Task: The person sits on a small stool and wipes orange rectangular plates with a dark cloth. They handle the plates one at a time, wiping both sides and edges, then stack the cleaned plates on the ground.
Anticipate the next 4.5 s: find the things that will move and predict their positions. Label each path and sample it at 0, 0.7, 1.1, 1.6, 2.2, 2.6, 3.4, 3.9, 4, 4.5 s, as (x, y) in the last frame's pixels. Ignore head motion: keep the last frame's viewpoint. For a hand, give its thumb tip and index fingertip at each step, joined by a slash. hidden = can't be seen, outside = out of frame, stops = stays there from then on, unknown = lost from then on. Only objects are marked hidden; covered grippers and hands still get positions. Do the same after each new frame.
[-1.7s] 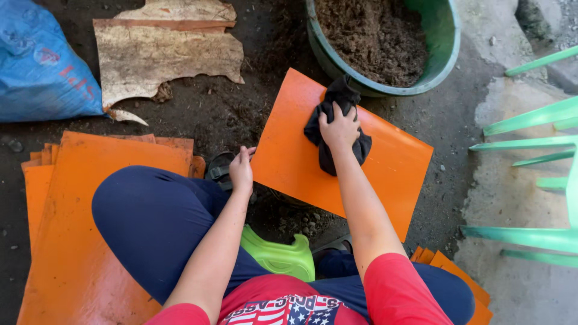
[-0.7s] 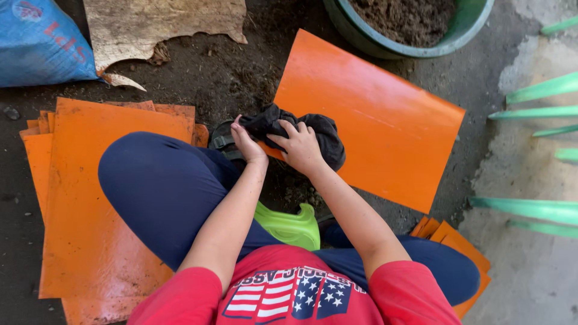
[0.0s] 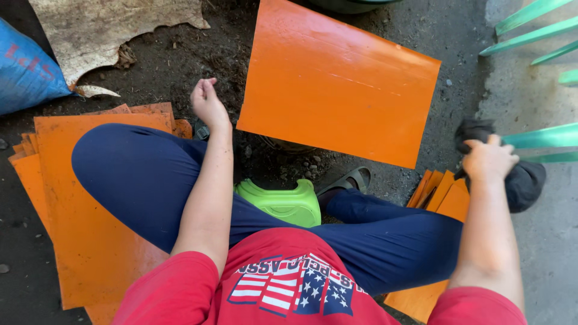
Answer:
dark cloth: (504, 167) (288, 84) (318, 21) (300, 22) (338, 51) (394, 90) (413, 119) (240, 90) (261, 70) (442, 138)
orange rectangular plate: (339, 83) (338, 88) (341, 96) (345, 92) (341, 94) (339, 105) (309, 77) (320, 81) (321, 81) (315, 85)
left hand: (207, 78)/(207, 74) (258, 123)/(250, 115) (245, 97)/(226, 89) (262, 89)/(257, 90) (255, 98)/(253, 99) (255, 101)/(255, 102) (213, 89)/(217, 90) (177, 94)/(202, 82) (178, 94)/(206, 84) (187, 89)/(204, 86)
right hand: (461, 155)/(457, 140) (274, 93)/(256, 80) (299, 32)/(282, 14) (286, 29)/(271, 8) (325, 46)/(320, 24) (375, 82)/(383, 66) (396, 105)/(403, 90) (212, 98)/(208, 89) (243, 75)/(237, 67) (434, 124)/(438, 114)

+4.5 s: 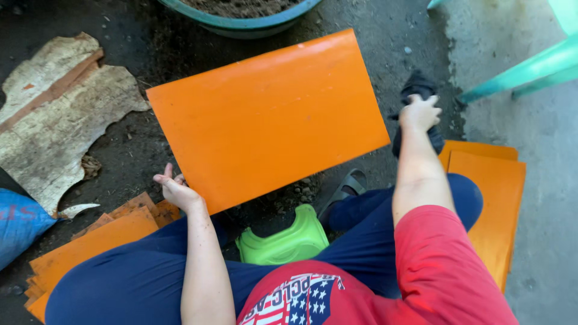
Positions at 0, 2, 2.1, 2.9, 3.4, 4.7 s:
dark cloth: (417, 113) (480, 300) (440, 321) (445, 320) (529, 176) (289, 80)
orange rectangular plate: (269, 119) (548, 206) (517, 225) (489, 216) stops
orange rectangular plate: (95, 248) (95, 248) (95, 248) (95, 248) (95, 248) (146, 294)
left hand: (151, 176)/(169, 161) (506, 59)/(489, 62) (512, 117)/(493, 116) unknown
right hand: (404, 103)/(405, 91) (534, 292)/(532, 284) (494, 311)/(491, 301) (458, 305)/(466, 311) (535, 160)/(541, 162) (278, 99)/(276, 94)

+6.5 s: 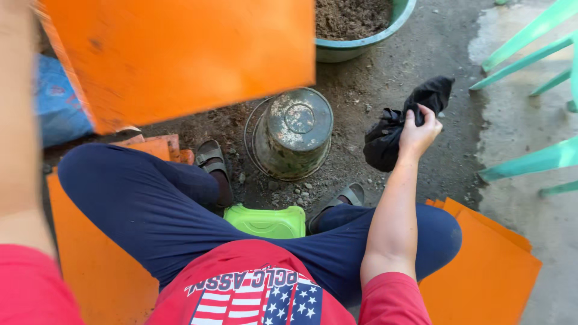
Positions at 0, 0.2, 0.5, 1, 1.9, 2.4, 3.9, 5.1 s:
dark cloth: (402, 125) (403, 134) (380, 153) (277, 126) (432, 122) (277, 109) (392, 105) (380, 166)
orange rectangular plate: hidden (255, 80) (285, 119) (288, 127) (296, 130) (296, 128) (282, 135) (284, 116)
right hand: (409, 111)/(420, 106) (413, 121)/(424, 116) (386, 136)/(394, 129) (260, 134)/(264, 122) (427, 112)/(432, 105) (261, 112)/(256, 105) (378, 94)/(380, 87) (372, 162)/(375, 154)

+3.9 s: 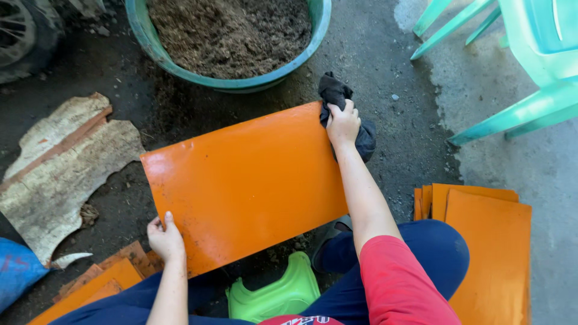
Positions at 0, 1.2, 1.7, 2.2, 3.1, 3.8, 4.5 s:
dark cloth: (348, 117) (361, 185) (390, 154) (260, 187) (226, 207) (233, 174) (232, 113)
orange rectangular plate: (248, 188) (247, 182) (257, 180) (257, 177) (258, 175) (279, 163) (304, 163)
left hand: (168, 209)/(161, 213) (162, 203)/(155, 208) (164, 183)/(161, 189) (158, 215)/(182, 205) (160, 216)/(195, 198) (209, 201)/(205, 197) (213, 220)/(213, 219)
right hand: (329, 110)/(328, 103) (351, 183)/(351, 174) (388, 143)/(389, 135) (247, 204)/(229, 201) (221, 227)/(201, 230) (221, 190)/(202, 187) (211, 124)/(198, 122)

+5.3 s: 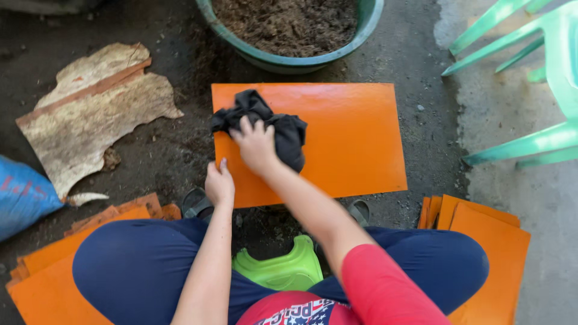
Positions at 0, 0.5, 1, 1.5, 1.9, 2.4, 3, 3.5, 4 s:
dark cloth: (266, 129) (396, 115) (410, 123) (259, 176) (358, 169) (421, 168) (396, 162) (401, 155) (526, 105)
orange rectangular plate: (309, 143) (298, 144) (310, 141) (310, 141) (310, 141) (307, 141) (296, 116) (301, 101) (291, 121)
left hand: (224, 159)/(218, 163) (217, 170)/(216, 176) (182, 166)/(209, 164) (184, 180)/(225, 169) (194, 165)/(212, 165) (207, 111)/(193, 112) (185, 72)/(192, 69) (154, 74)/(159, 66) (153, 43)/(160, 60)
right hand: (243, 137)/(232, 125) (378, 107)/(373, 95) (413, 124)/(404, 108) (243, 200)/(230, 193) (344, 187)/(331, 184) (435, 144)/(440, 129) (401, 146)/(397, 131) (412, 141)/(425, 114) (515, 79)/(531, 32)

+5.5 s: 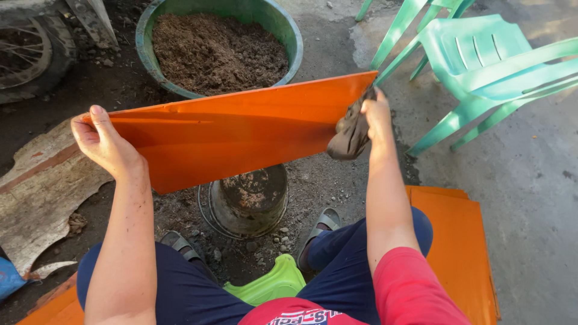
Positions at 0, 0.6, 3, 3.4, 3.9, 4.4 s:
dark cloth: (352, 129) (386, 111) (303, 186) (354, 153) (399, 118) (388, 108)
orange rectangular plate: (239, 131) (273, 92) (249, 86) (236, 83) (229, 140) (232, 136)
left hand: (92, 108)/(100, 122) (88, 127)/(106, 134) unknown
right hand: (363, 109)/(366, 86) (401, 76)/(401, 71) (311, 159)/(309, 151) (345, 131)/(344, 123) (363, 108)/(356, 104) (364, 110)/(359, 96)

